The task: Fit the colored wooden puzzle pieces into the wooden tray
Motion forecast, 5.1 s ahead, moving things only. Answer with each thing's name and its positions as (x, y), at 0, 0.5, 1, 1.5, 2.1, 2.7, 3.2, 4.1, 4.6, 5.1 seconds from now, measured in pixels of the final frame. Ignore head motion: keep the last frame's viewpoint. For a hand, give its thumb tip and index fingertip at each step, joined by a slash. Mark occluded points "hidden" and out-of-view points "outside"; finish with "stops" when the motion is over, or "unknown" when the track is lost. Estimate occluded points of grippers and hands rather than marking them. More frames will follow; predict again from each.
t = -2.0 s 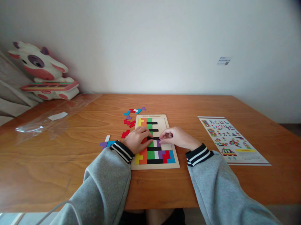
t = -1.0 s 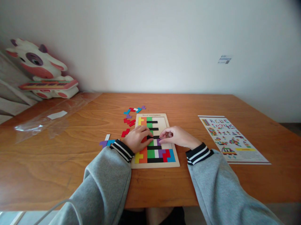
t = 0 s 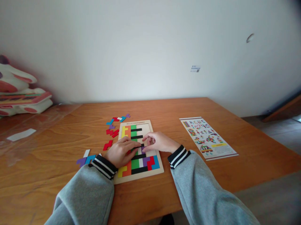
left hand: (136, 149)/(141, 145) (136, 149)/(141, 147) (137, 149)/(141, 147) (137, 149)/(141, 148) (137, 150)/(141, 148) (137, 149)/(141, 148) (137, 148)/(141, 147) (109, 137)/(109, 135) (110, 144)/(111, 142) (114, 142)/(116, 140)
right hand: (142, 153)/(142, 142) (142, 156)/(142, 143) (142, 157)/(142, 143) (143, 158)/(142, 143) (142, 158)/(143, 143) (145, 137)/(143, 139) (153, 135)/(150, 132) (153, 131)/(152, 130) (150, 131)/(152, 130) (149, 132)/(152, 130)

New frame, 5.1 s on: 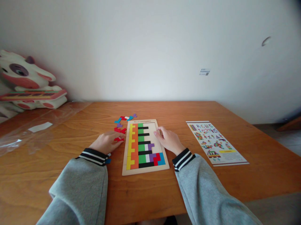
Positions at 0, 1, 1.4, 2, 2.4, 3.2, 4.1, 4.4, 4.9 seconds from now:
red Z-shaped puzzle piece: (119, 139) (122, 138) (121, 140) (135, 142) (141, 142) (151, 144) (153, 147) (153, 146) (153, 150)
left hand: (122, 140)/(124, 138) (126, 137)/(127, 137) (127, 139)/(129, 138) (137, 142)/(141, 139) (141, 145)/(144, 146) (141, 146)/(145, 144) (148, 157)/(153, 151) stops
right hand: (155, 132)/(158, 131) (155, 133)/(158, 131) (155, 133)/(158, 131) (149, 135)/(149, 134) (142, 142)/(142, 142) (151, 141)/(150, 140) (152, 147)/(153, 144) (150, 148)/(153, 145) (151, 145)/(152, 144)

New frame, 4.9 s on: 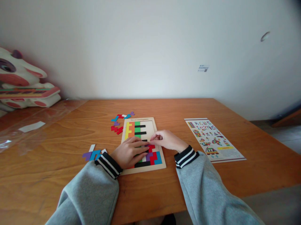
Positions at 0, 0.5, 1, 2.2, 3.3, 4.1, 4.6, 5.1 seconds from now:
blue puzzle piece: (115, 119) (115, 119) (115, 119) (109, 127) (110, 133) (136, 136) (143, 140) (156, 136)
left hand: (146, 154)/(151, 149) (141, 144)/(144, 141) (119, 131)/(120, 125) (111, 129)/(113, 126) (114, 134)/(116, 127) (142, 138)/(147, 138) (147, 141)/(148, 137) (149, 145)/(150, 141)
right hand: (149, 143)/(151, 142) (151, 134)/(155, 141) (153, 135)/(154, 136) (153, 134)/(154, 134) (153, 134)/(154, 131) (145, 134)/(143, 136) (149, 141)/(149, 137) (160, 137)/(159, 135)

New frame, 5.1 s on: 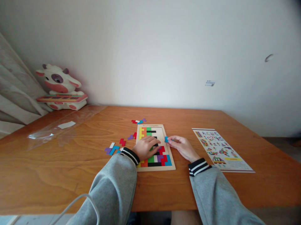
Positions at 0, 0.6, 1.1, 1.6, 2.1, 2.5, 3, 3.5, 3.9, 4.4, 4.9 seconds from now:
blue puzzle piece: (166, 139) (162, 139) (162, 142) (162, 141) (163, 146) (167, 149) stops
left hand: (159, 147)/(160, 144) (157, 143)/(161, 134) (159, 146)/(163, 142) (160, 148)/(161, 142) (156, 146)/(161, 144) (156, 147)/(160, 146) (155, 146)/(159, 146) (155, 145)/(159, 143) (151, 137)/(154, 134) (147, 136)/(150, 132) (126, 139)/(121, 140)
right hand: (169, 141)/(168, 139) (165, 139)/(164, 137) (163, 140)/(164, 138) (163, 138)/(162, 137) (163, 141)/(161, 140) (166, 146)/(165, 144) (164, 149)/(164, 146) (165, 143)/(166, 147) (168, 136)/(167, 140) (169, 130)/(169, 134) (169, 130)/(169, 134)

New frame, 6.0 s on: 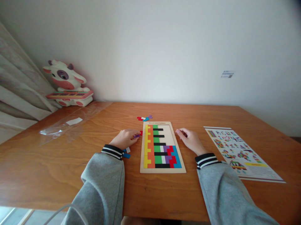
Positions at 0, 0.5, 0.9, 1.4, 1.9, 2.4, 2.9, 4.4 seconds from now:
purple T-shaped puzzle piece: (136, 136) (138, 134) (138, 134) (139, 134) (155, 141) (157, 143) (169, 134) (163, 133)
small white rectangular puzzle piece: (117, 143) (117, 143) (117, 143) (117, 143) (117, 143) (117, 143) (117, 143) (159, 140)
left hand: (138, 137)/(141, 135) (139, 138)/(138, 131) (139, 136)/(140, 133) (141, 138)/(141, 128) (155, 142)/(157, 142) (156, 144)/(156, 144) (120, 135)/(117, 136) (160, 144)/(164, 145)
right hand: (177, 131)/(177, 134) (177, 131)/(176, 134) (176, 132)/(176, 135) (176, 132)/(175, 134) (160, 142)/(157, 139) (158, 146)/(157, 145) (168, 134)/(168, 136) (163, 138)/(160, 136)

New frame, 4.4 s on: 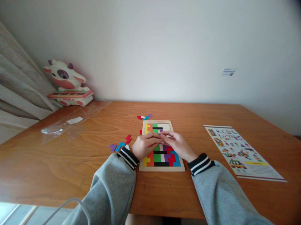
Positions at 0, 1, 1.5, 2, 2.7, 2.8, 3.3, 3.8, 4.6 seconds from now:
purple T-shaped puzzle piece: (162, 132) (166, 129) (163, 130) (166, 131) (161, 137) (158, 137) (161, 137) stops
left hand: (159, 142)/(163, 143) (157, 142)/(159, 140) (157, 142)/(161, 141) (160, 147)/(164, 145) (162, 141)/(162, 135) (161, 139)/(161, 134) (160, 138)/(159, 137) (161, 146)/(163, 141) (161, 145)/(163, 143)
right hand: (162, 137)/(159, 135) (163, 134)/(163, 133) (164, 134)/(161, 133) (166, 133)/(167, 134) (162, 141)/(163, 140) (161, 143)/(161, 139) (164, 134)/(163, 134) (164, 136)/(163, 137) (165, 137)/(164, 137)

